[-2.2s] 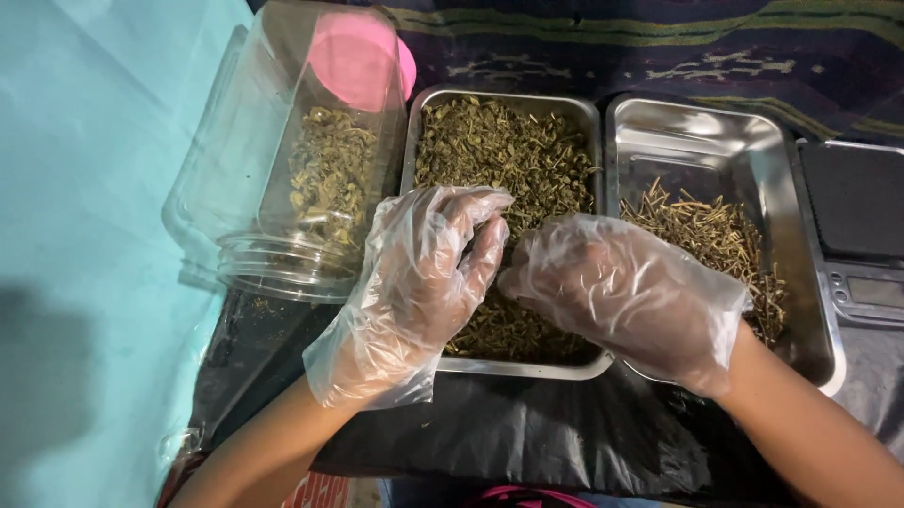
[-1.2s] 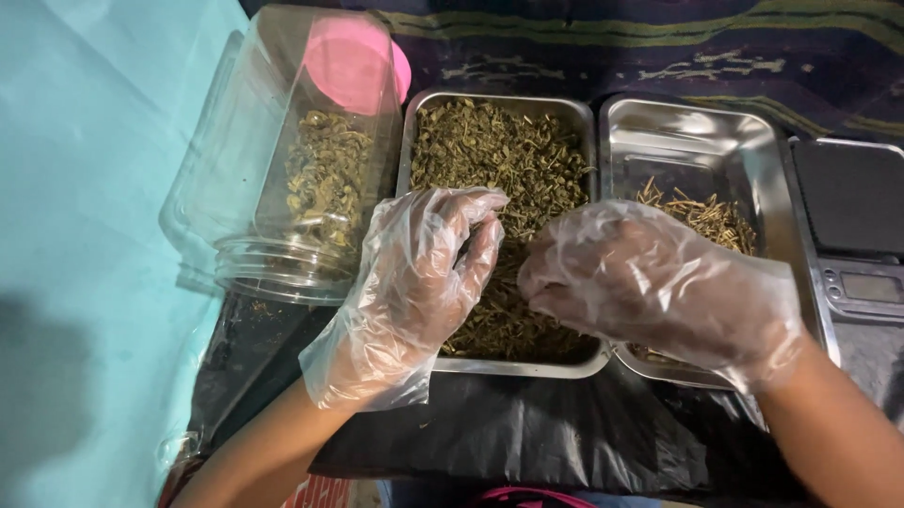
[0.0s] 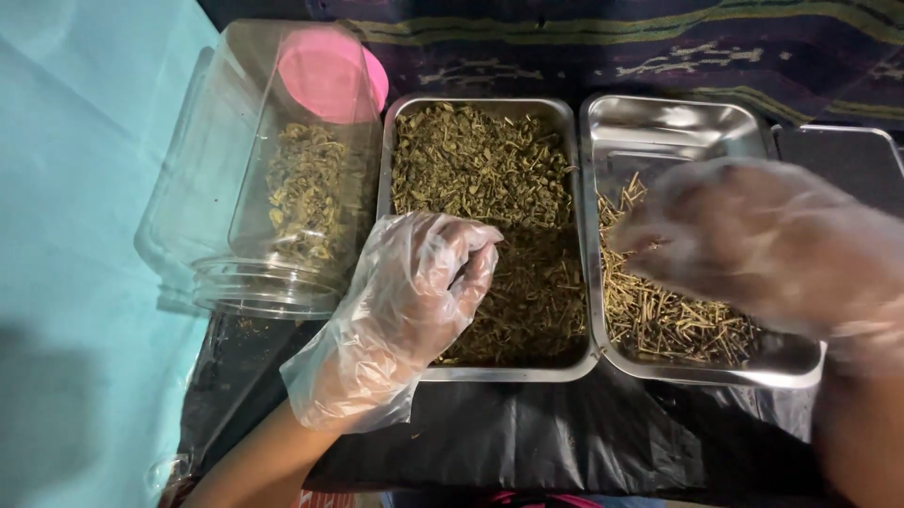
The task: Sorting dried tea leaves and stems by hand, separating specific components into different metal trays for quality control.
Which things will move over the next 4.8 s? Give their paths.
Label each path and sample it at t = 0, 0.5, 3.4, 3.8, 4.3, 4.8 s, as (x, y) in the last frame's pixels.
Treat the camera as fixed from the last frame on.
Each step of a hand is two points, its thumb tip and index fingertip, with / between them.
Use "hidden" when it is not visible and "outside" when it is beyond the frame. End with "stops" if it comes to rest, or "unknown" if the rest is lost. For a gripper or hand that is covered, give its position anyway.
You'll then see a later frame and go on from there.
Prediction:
left hand: (473, 242)/(490, 240) (480, 245)/(495, 243) (469, 232)/(481, 227) (473, 238)/(484, 228) (501, 261)/(504, 255) (504, 268)/(510, 252)
right hand: (669, 211)/(623, 224) (645, 186)/(645, 179) (638, 173)/(549, 224) (603, 217)/(542, 228) (558, 256)/(535, 245) (551, 203)/(544, 225)

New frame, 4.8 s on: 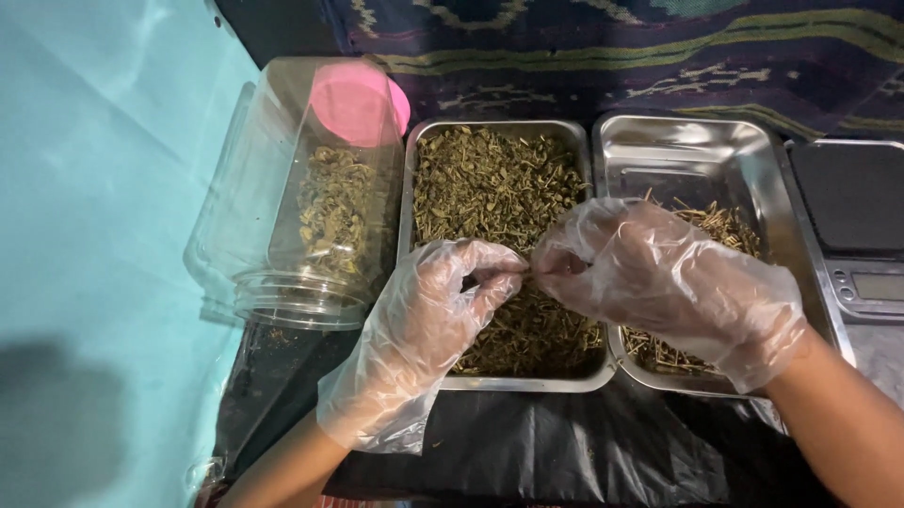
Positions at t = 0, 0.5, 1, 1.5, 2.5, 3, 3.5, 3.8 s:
left hand: (516, 278)/(522, 263) (486, 240)/(491, 225) (486, 238)/(491, 227) (479, 238)/(491, 226) (495, 251)/(494, 244) (500, 249)/(501, 231) (505, 248)/(504, 231) (490, 241)/(493, 226)
right hand: (561, 216)/(553, 237) (665, 211)/(567, 256) (563, 225)/(547, 217) (550, 217)/(543, 220) (580, 201)/(566, 213) (532, 263)/(529, 242) (560, 248)/(550, 238) (760, 190)/(708, 196)

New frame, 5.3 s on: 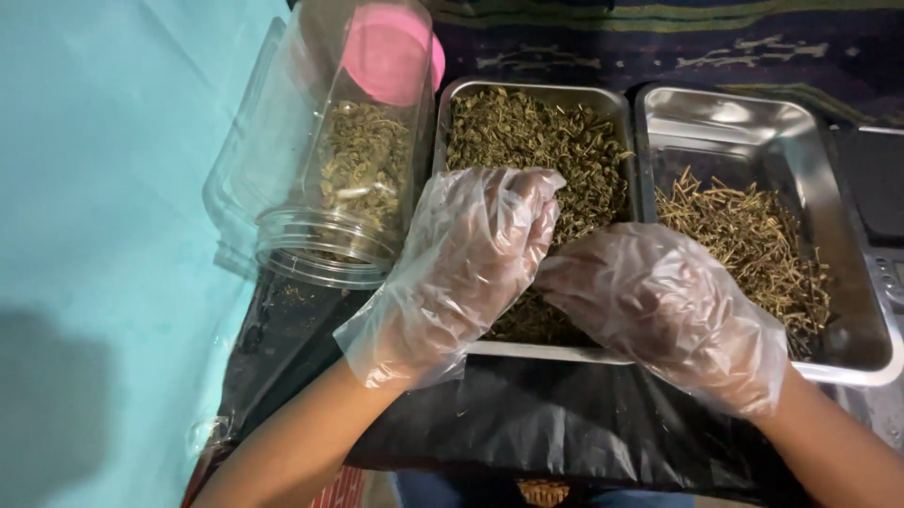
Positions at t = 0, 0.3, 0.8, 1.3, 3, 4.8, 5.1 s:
left hand: (538, 199)/(553, 184) (553, 212)/(542, 212) (550, 212)/(570, 198) (541, 273)/(556, 247) (533, 249)/(514, 283) (556, 270)/(564, 279) (581, 275)/(565, 270)
right hand: (602, 293)/(569, 260) (585, 276)/(554, 244) (610, 277)/(580, 247) (611, 283)/(585, 253) (819, 206)/(772, 168) (719, 250)/(642, 249) (772, 241)/(665, 253)

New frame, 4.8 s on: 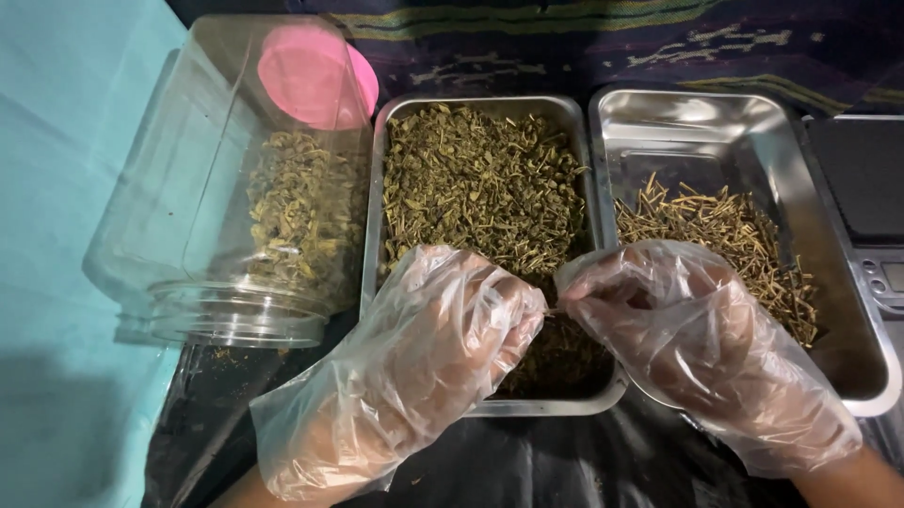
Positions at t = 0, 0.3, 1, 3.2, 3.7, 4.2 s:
thin dried tea stem: hidden hidden hidden (567, 304) (560, 265) hidden
left hand: (509, 310)/(517, 319) (535, 314)/(518, 308) (510, 295)/(510, 298) (532, 308)/(530, 309) (495, 294)/(496, 314) (482, 255)/(486, 267)
right hand: (668, 304)/(594, 289) (730, 287)/(620, 292) (813, 179)/(753, 155) (671, 314)/(610, 280) (603, 280)/(579, 291) (633, 363)/(540, 340)

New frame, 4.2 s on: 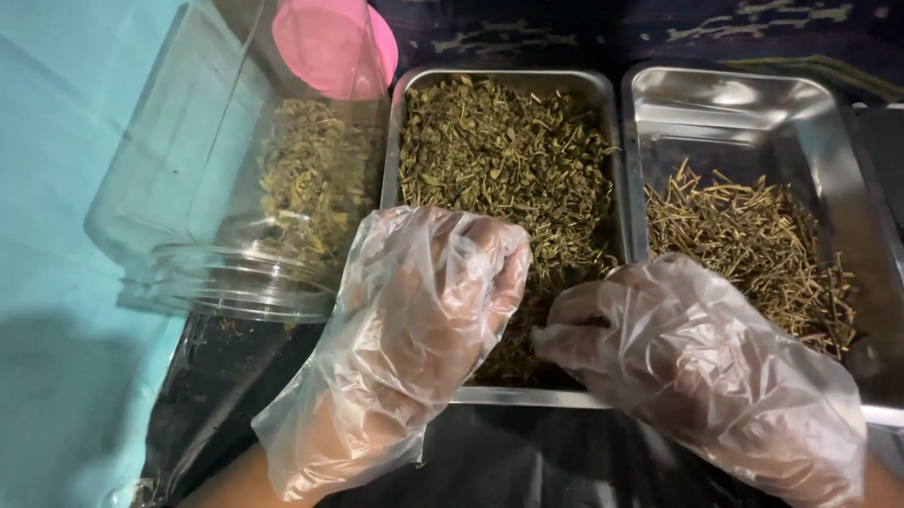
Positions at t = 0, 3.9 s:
left hand: (502, 240)/(507, 252) (532, 230)/(517, 279)
right hand: (664, 361)/(557, 332) (615, 284)/(614, 242)

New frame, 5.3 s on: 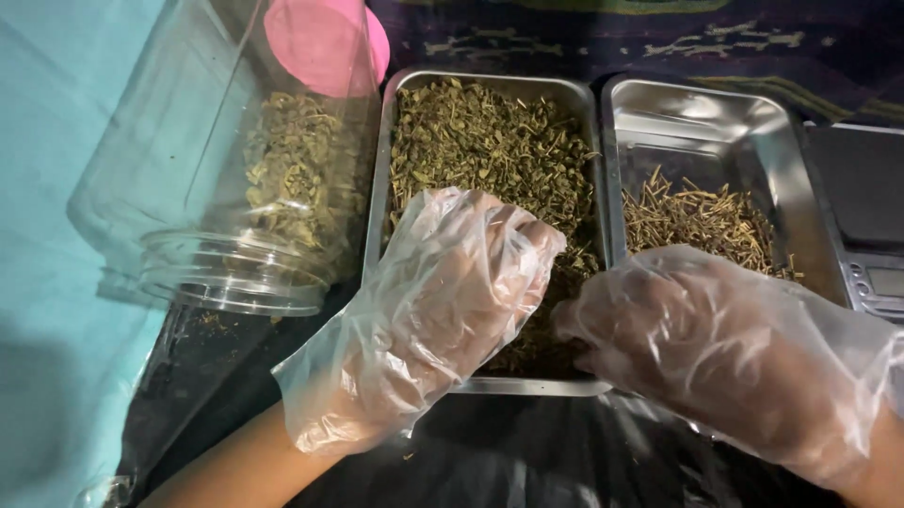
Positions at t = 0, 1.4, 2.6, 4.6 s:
left hand: (525, 253)/(538, 243) (579, 292)/(586, 262) (530, 234)/(535, 233) (574, 288)/(584, 277)
right hand: (647, 173)/(590, 186) (603, 270)/(594, 277) (614, 294)/(579, 307) (741, 220)/(635, 226)

